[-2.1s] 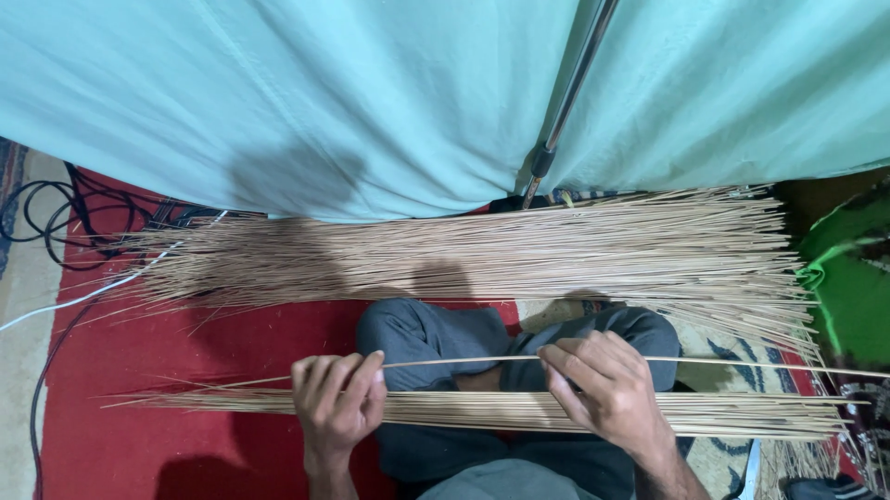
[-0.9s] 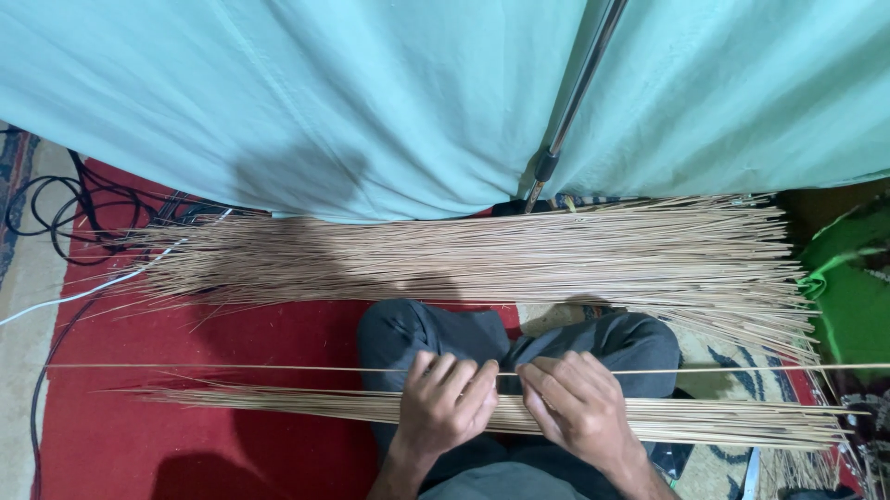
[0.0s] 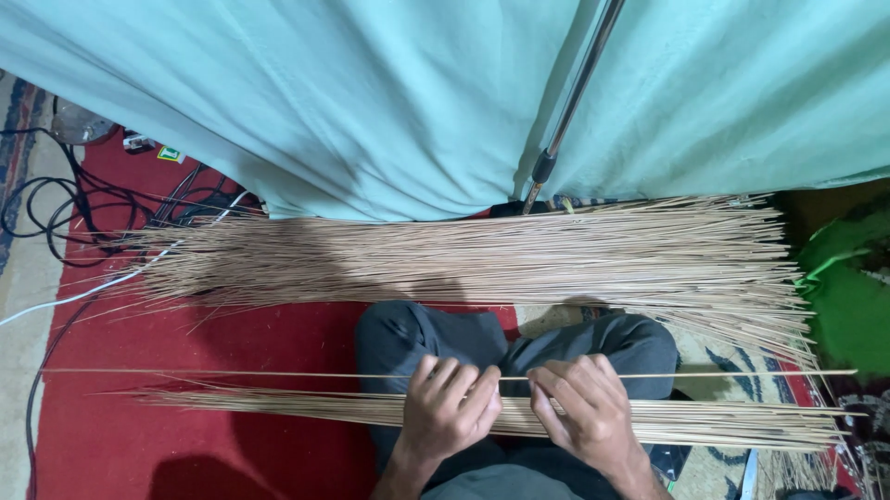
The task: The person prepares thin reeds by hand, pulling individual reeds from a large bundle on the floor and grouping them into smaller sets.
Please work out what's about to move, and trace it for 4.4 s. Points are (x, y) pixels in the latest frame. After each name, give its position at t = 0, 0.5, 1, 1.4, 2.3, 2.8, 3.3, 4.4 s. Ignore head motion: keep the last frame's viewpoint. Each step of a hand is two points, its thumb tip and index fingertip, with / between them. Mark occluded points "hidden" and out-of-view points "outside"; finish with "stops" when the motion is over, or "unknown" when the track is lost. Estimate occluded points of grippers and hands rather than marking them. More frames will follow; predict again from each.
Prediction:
long thin reed: (445, 376) (397, 373) (346, 380) (320, 368) (282, 386) (280, 379) (286, 365) (349, 376)
left hand: (494, 378)/(493, 371) (454, 374)/(459, 366) (484, 379)/(481, 382) (482, 376)/(480, 362) (516, 392)/(502, 375) (507, 387)/(492, 383) (483, 379)/(470, 382) (464, 374)/(453, 375)
right hand: (530, 385)/(535, 378) (557, 381)/(558, 371) (533, 388)/(533, 378) (549, 387)/(547, 373) (534, 395)/(530, 383) (535, 395)/(536, 387) (572, 399)/(573, 373) (547, 405)/(556, 400)

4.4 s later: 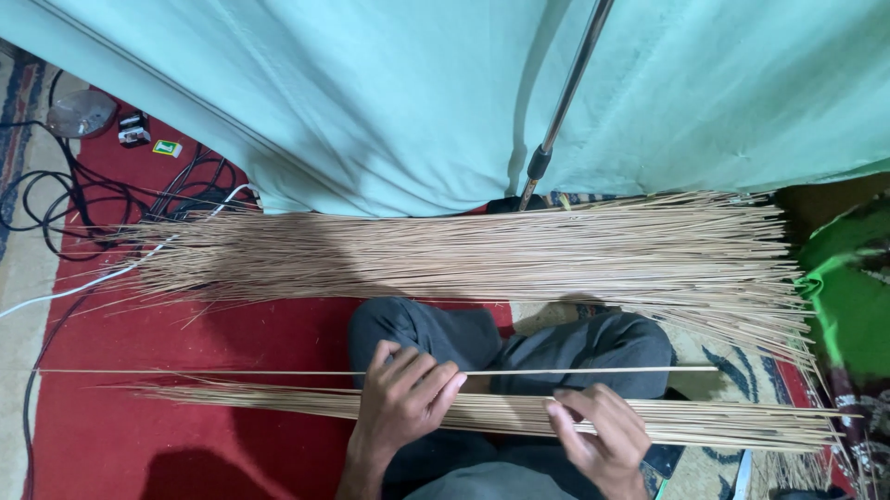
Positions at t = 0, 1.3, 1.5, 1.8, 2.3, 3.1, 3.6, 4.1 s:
long thin reed: (348, 372) (422, 367) (437, 369) (444, 374) (458, 368) (506, 377) (547, 396) (555, 385)
left hand: (463, 370)/(452, 372) (450, 370)/(445, 362) (456, 368)/(449, 369) (483, 378)/(471, 372) (440, 366)/(440, 366) (440, 371)/(439, 368) (467, 385)/(463, 387) (433, 376)/(430, 380)
right hand: (547, 402)/(556, 398) (557, 380)/(561, 362) (560, 382)/(566, 367) (532, 393)/(525, 378) (555, 383)/(559, 369) (543, 388)/(542, 374) (515, 402)/(518, 389) (539, 392)/(543, 380)

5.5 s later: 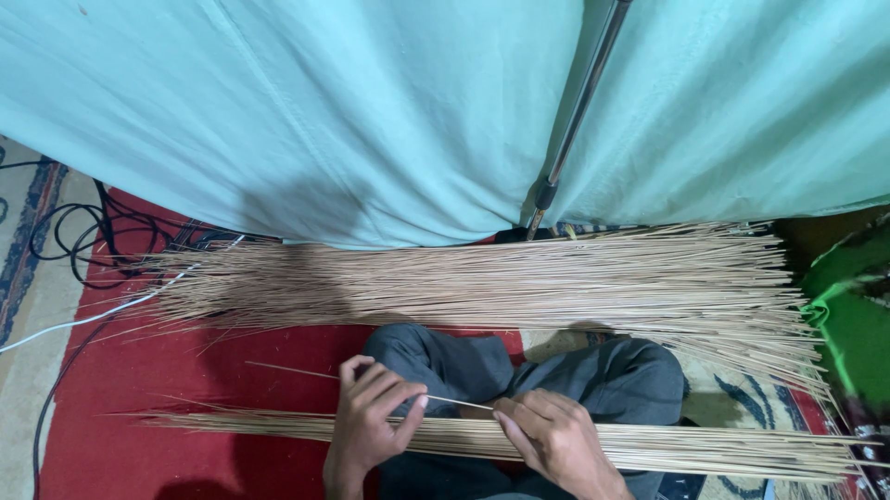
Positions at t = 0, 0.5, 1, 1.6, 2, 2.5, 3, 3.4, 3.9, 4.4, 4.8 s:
long thin reed: (612, 422) (615, 422) (609, 417) (601, 416) (598, 411) (575, 413) (499, 398) (486, 399) (486, 398) (483, 408) (481, 415)
left hand: (426, 396)/(424, 394) (391, 389)/(392, 387) (336, 388)/(334, 388) (377, 395)/(371, 382) (388, 391)/(383, 390) (438, 409)/(436, 404) (371, 399)/(369, 401) (393, 398)/(394, 396) (367, 400)/(366, 396) (354, 405)/(351, 403) (352, 411)/(351, 410)
right hand: (495, 416)/(496, 408) (506, 414)/(508, 405) (531, 411)/(530, 404) (533, 414)/(529, 405) (541, 413)/(538, 404) (524, 417)/(520, 408) (567, 411)/(562, 402) (560, 411)/(555, 402) (637, 414)/(631, 406) (694, 436)/(685, 426) (681, 438)/(676, 430)

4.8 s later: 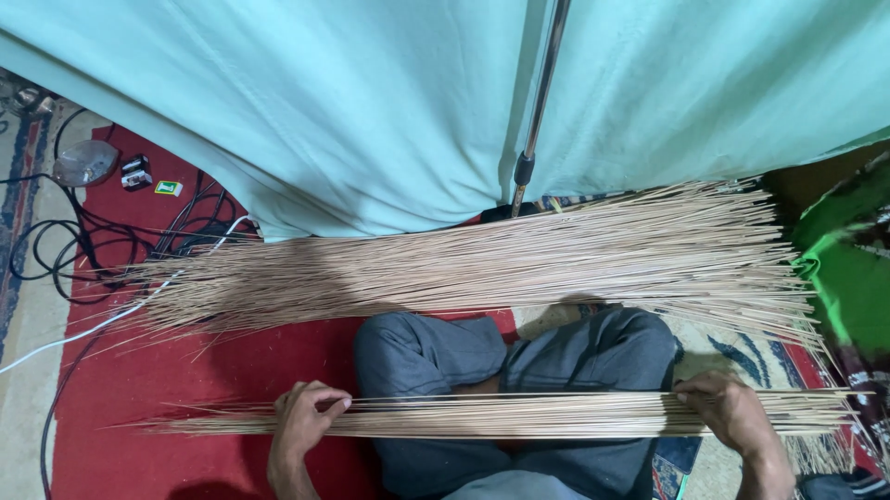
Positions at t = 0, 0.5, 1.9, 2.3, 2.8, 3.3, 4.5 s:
left hand: (351, 402)/(350, 401) (346, 408)/(347, 404) (341, 398)/(340, 389) (403, 313)/(405, 309) (444, 271)/(448, 261) (443, 271)/(445, 265) (443, 266)/(440, 266)
right hand: (679, 400)/(675, 393) (705, 393)/(695, 386) (715, 375)/(692, 367) (607, 311)/(600, 304) (532, 265)/(524, 254) (529, 262)/(521, 256) (547, 256)/(536, 248)

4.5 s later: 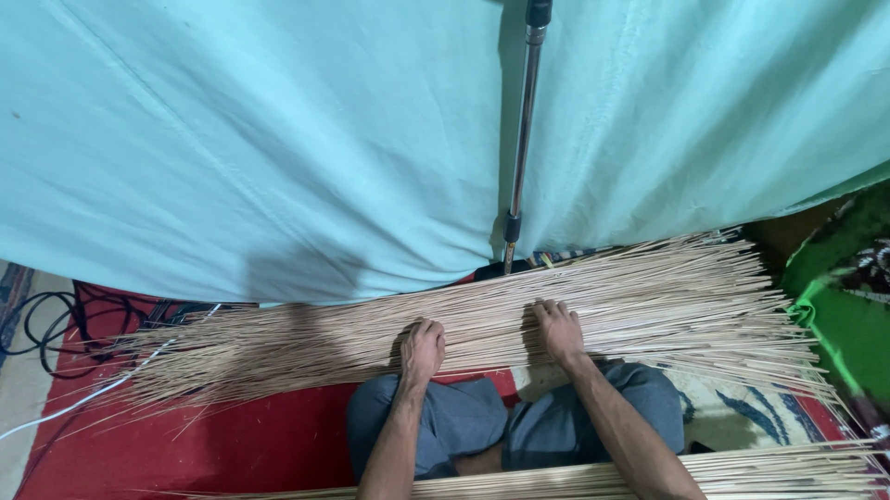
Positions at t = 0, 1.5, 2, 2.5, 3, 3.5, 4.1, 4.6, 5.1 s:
long thin reed: hidden (481, 339) (402, 387) (354, 432) (330, 469) (393, 474) (408, 475) (388, 470) (435, 458)
left hand: (443, 337)/(440, 337) (362, 363)/(368, 357) (362, 397)/(364, 384) (484, 414)/(485, 404) (494, 445)/(493, 428) (504, 449)/(492, 446) (515, 459)/(503, 455) (474, 448)/(471, 461) (497, 449)/(492, 446)
right hand: (544, 323)/(533, 316) (597, 337)/(593, 316) (640, 367)/(630, 345) (578, 403)/(566, 383) (578, 428)/(553, 415) (571, 439)/(550, 428) (523, 468)/(518, 448) (583, 440)/(577, 439) (544, 443)/(539, 441)

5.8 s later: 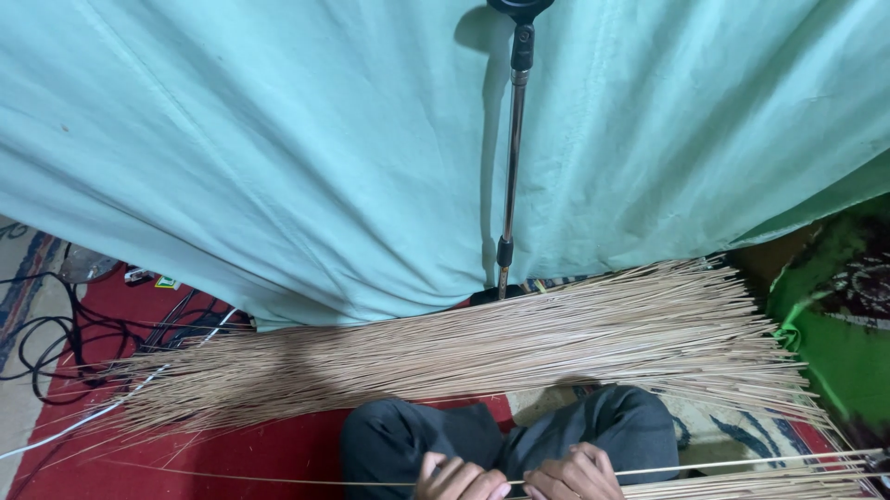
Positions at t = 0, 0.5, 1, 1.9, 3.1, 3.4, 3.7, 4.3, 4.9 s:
long thin reed: (508, 482) (494, 468) (556, 479) (615, 477) (604, 479) (594, 477) (565, 480) (508, 481) (483, 471)
left hand: (505, 471)/(497, 486) (452, 467)/(456, 477) (476, 473)/(477, 480) (448, 467)/(448, 468) (323, 477)/(308, 489) (334, 483)/(324, 484) (415, 479)/(405, 481) (427, 492)/(413, 483) (393, 485)/(383, 484)
right hand: (527, 481)/(524, 476) (578, 467)/(579, 460) (535, 481)/(530, 481) (552, 473)/(553, 469) (534, 484)/(534, 474) (543, 484)/(541, 478) (526, 486)/(522, 477) (541, 484)/(534, 478) (573, 474)/(570, 463)

